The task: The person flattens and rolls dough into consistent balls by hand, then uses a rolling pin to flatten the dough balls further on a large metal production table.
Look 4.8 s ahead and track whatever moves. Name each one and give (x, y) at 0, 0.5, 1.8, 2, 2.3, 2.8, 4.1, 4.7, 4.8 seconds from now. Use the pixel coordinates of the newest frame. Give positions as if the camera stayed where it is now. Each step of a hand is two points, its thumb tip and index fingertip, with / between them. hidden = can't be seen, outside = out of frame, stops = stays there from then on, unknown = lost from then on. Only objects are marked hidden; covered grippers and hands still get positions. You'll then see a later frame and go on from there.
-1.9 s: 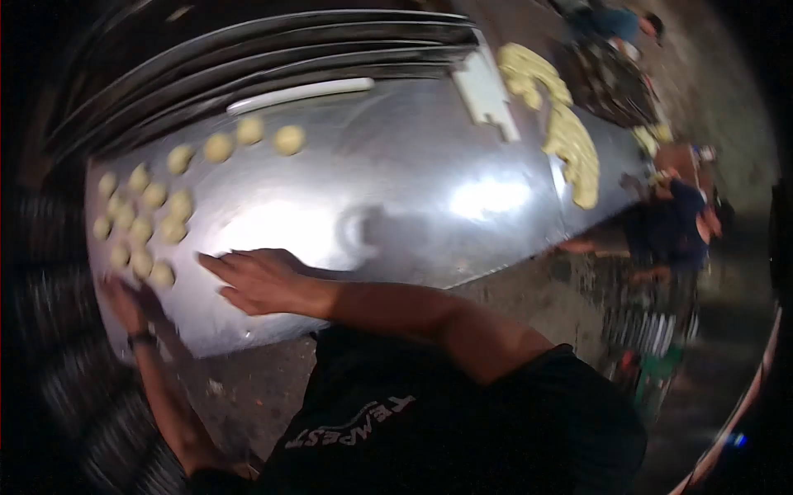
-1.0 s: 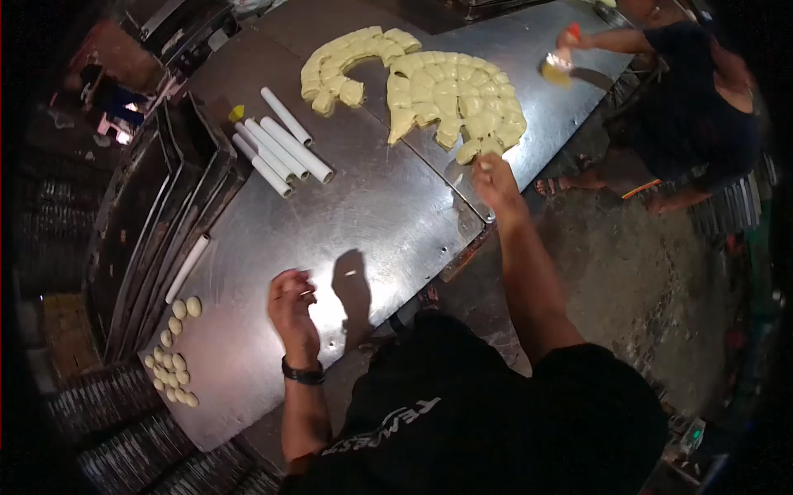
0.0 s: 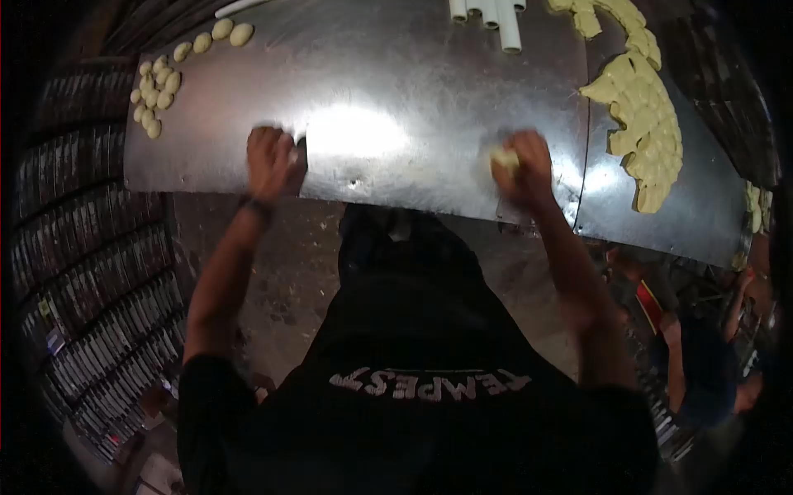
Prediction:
yellow dough ball: (285, 155) (266, 139) (134, 133) (134, 133) (134, 133) (134, 133) (134, 133) hidden hidden
yellow dough ball: (504, 161) (513, 140) (144, 149) (146, 147) (146, 147) (146, 147) (146, 147) hidden hidden
yellow dough ball: hidden hidden hidden hidden hidden hidden (349, 94) (110, 122) (114, 132)
yellow dough ball: hidden hidden hidden hidden (643, 204) (619, 246) (465, 98) (104, 99) (91, 114)
left hand: (287, 134)/(281, 138) (280, 125)/(271, 122) (138, 144)/(132, 135) (127, 137)/(126, 135) (131, 142)/(128, 139) (422, 70)/(428, 63) (362, 81)/(356, 79) (113, 121)/(117, 120) (106, 128)/(109, 129)
right hand: (502, 158)/(514, 146) (515, 134)/(518, 130) (144, 153)/(141, 143) (386, 82)/(401, 71) (649, 200)/(651, 214) (633, 243)/(629, 227) (446, 96)/(456, 89) (109, 111)/(98, 86) (94, 128)/(84, 103)

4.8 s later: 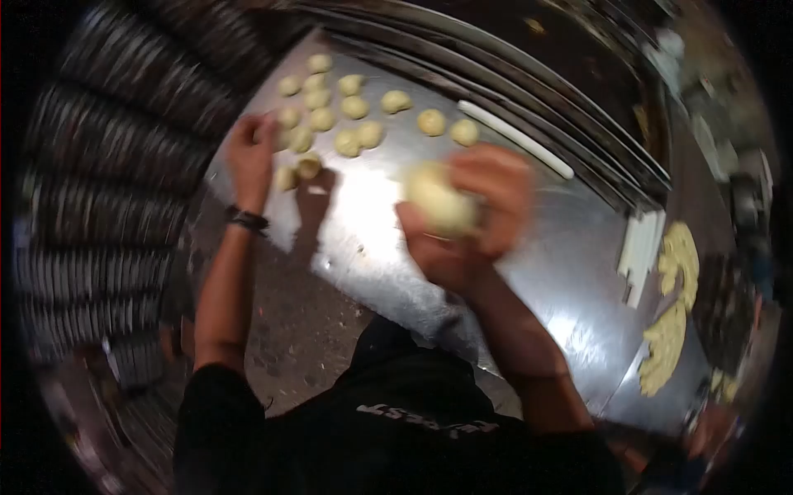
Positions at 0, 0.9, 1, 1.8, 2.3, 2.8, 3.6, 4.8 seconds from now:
yellow dough ball: hidden hidden hidden (580, 385) (537, 297) (528, 285) (432, 199) hidden
yellow dough ball: hidden (650, 386) (649, 385) (600, 397) (603, 327) (611, 309) (572, 220) hidden
left hand: (271, 120)/(268, 122) (528, 271)/(514, 240) (556, 278)/(545, 249) (593, 371)/(579, 373) (550, 290)/(543, 293) (535, 282)/(533, 284) (441, 221)/(442, 195) (572, 276)/(576, 251)
right hand: (393, 205)/(452, 167) (652, 373)/(646, 382) (651, 370)/(648, 378) (604, 401)/(604, 392) (593, 324)/(601, 325) (602, 306)/(604, 308) (563, 229)/(582, 212) (654, 379)/(647, 393)

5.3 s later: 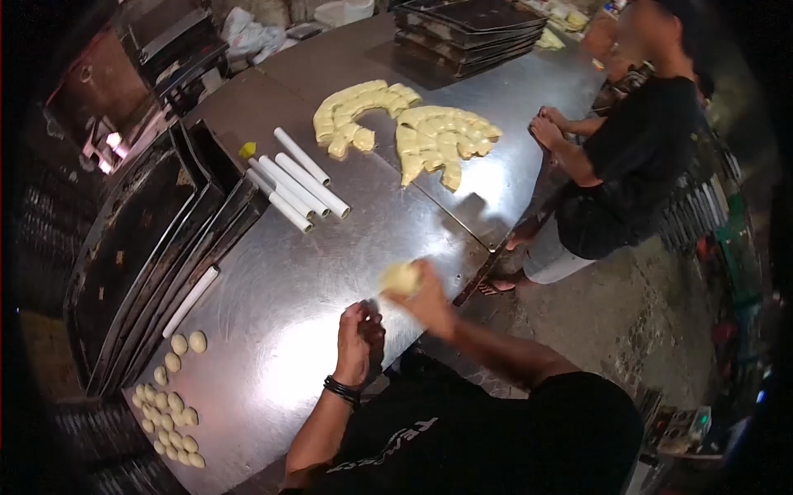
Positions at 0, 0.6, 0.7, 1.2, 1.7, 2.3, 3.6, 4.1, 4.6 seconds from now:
yellow dough ball: hidden (248, 361) (266, 353) (273, 361) (270, 390) (146, 433) hidden hidden hidden
yellow dough ball: (398, 280) (337, 270) (326, 303) (323, 303) (337, 288) (142, 396) hidden hidden hidden
yellow dough ball: hidden hidden hidden hidden hidden hidden hidden (323, 378) (280, 367)
yellow dough ball: hidden hidden hidden hidden hidden hidden (473, 226) (353, 299) (335, 319)
left hand: (343, 310)/(361, 304) (255, 361)/(247, 359) (269, 352)/(265, 349) (271, 355)/(268, 353) (275, 384)/(268, 381) (144, 427)/(141, 433) (278, 326)/(280, 319) (311, 379)/(315, 380) (271, 359)/(270, 365)
right hand: (384, 292)/(406, 270) (325, 285)/(328, 273) (319, 311)/(321, 303) (317, 306)/(319, 302) (330, 295)/(329, 280) (143, 400)/(136, 387) (484, 208)/(479, 204) (356, 305)/(353, 299) (324, 332)/(322, 328)

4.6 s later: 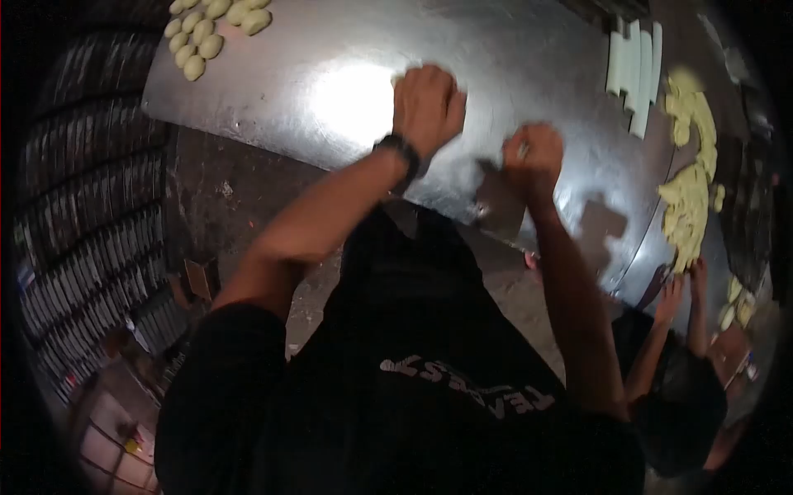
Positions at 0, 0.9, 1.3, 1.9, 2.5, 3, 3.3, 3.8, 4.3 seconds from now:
yellow dough ball: (432, 101) (409, 118) (163, 43) (157, 63) stops
yellow dough ball: (523, 151) (556, 151) (240, 13) (172, 77) stops
yellow dough ball: hidden hidden hidden hidden hidden (555, 249) (380, 134) (373, 133) (335, 102)
yellow dough ball: hidden hidden hidden hidden (676, 223) (586, 218) (568, 202) (539, 198) (565, 166)
left hand: (452, 90)/(441, 90) (404, 117)/(402, 98) (156, 49)/(152, 39) (138, 62)/(137, 61) outside (568, 181)/(560, 175) (392, 90)/(393, 98) (381, 124)/(386, 115) (351, 90)/(348, 84)
right hand: (513, 147)/(520, 145) (540, 147)/(556, 136) (192, 46)/(194, 9) (515, 121)/(520, 117) (685, 217)/(680, 235) (603, 228)/(609, 229) (590, 210)/(581, 211) (529, 186)/(535, 173) (556, 148)/(562, 145)

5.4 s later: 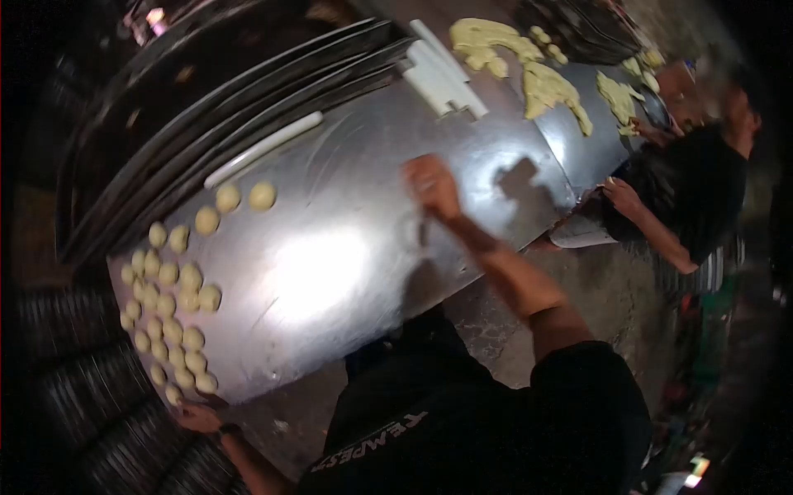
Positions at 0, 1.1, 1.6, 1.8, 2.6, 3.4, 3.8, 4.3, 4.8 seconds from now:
yellow dough ball: hidden (567, 153) (443, 250) (421, 131) (332, 304) (336, 268) (310, 270) (340, 284) (120, 369)
yellow dough ball: hidden (565, 179) (492, 303) (547, 293) (494, 194) (427, 200) (424, 180) (413, 201) (179, 358)
left hand: (176, 397)/(171, 403) (307, 290)/(305, 274) (431, 232)/(440, 237) (407, 133)/(416, 127) (353, 272)/(347, 275) (332, 253)/(333, 263) (311, 260)/(311, 268) (343, 283)/(333, 275) (125, 360)/(118, 365)
right hand: (409, 183)/(407, 177) (566, 176)/(558, 169) (489, 294)/(473, 292) (550, 294)/(536, 288) (512, 176)/(499, 170) (418, 212)/(421, 199) (417, 196)/(419, 188) (405, 212)/(406, 196) (189, 368)/(172, 347)

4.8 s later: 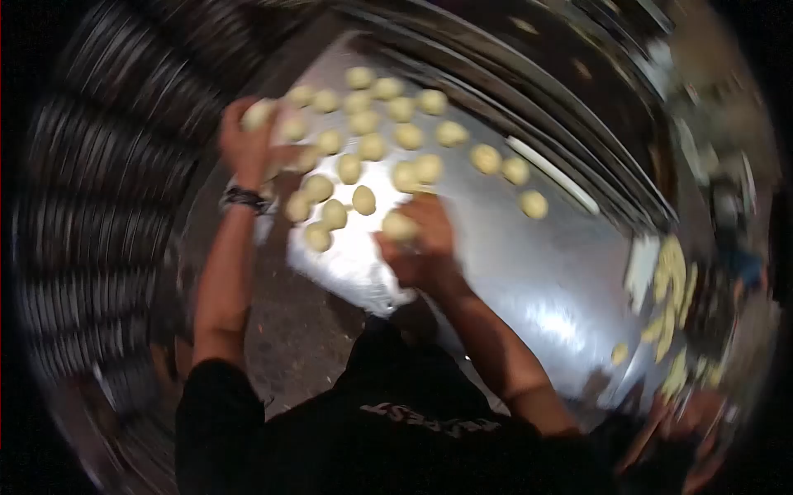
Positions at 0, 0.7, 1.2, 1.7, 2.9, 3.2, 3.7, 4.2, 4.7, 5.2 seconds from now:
yellow dough ball: hidden (646, 333) (642, 353) (620, 418) (541, 322) (502, 316) (482, 322) (477, 305) (484, 282) (531, 249)
yellow dough ball: hidden (657, 329) (645, 373) (641, 424) (590, 349) (592, 357) (596, 369) (593, 353) (597, 333) (602, 317)
left hand: (278, 119)/(261, 110) (584, 235)/(584, 208) (645, 373)/(649, 365) (614, 428)/(617, 414) (573, 330)/(560, 327) (526, 340)/(521, 332) (522, 340)/(513, 336) (508, 311)/(498, 304) (511, 288)/(511, 283) (549, 267)/(549, 246)
right hand: (392, 241)/(413, 213) (657, 338)/(654, 344) (645, 366)/(647, 367) (642, 422)/(648, 424) (639, 365)/(640, 364) (539, 371)/(567, 332) (593, 361)/(596, 357) (584, 347)/(594, 341) (592, 325)/(597, 321) (591, 319)/(609, 308)

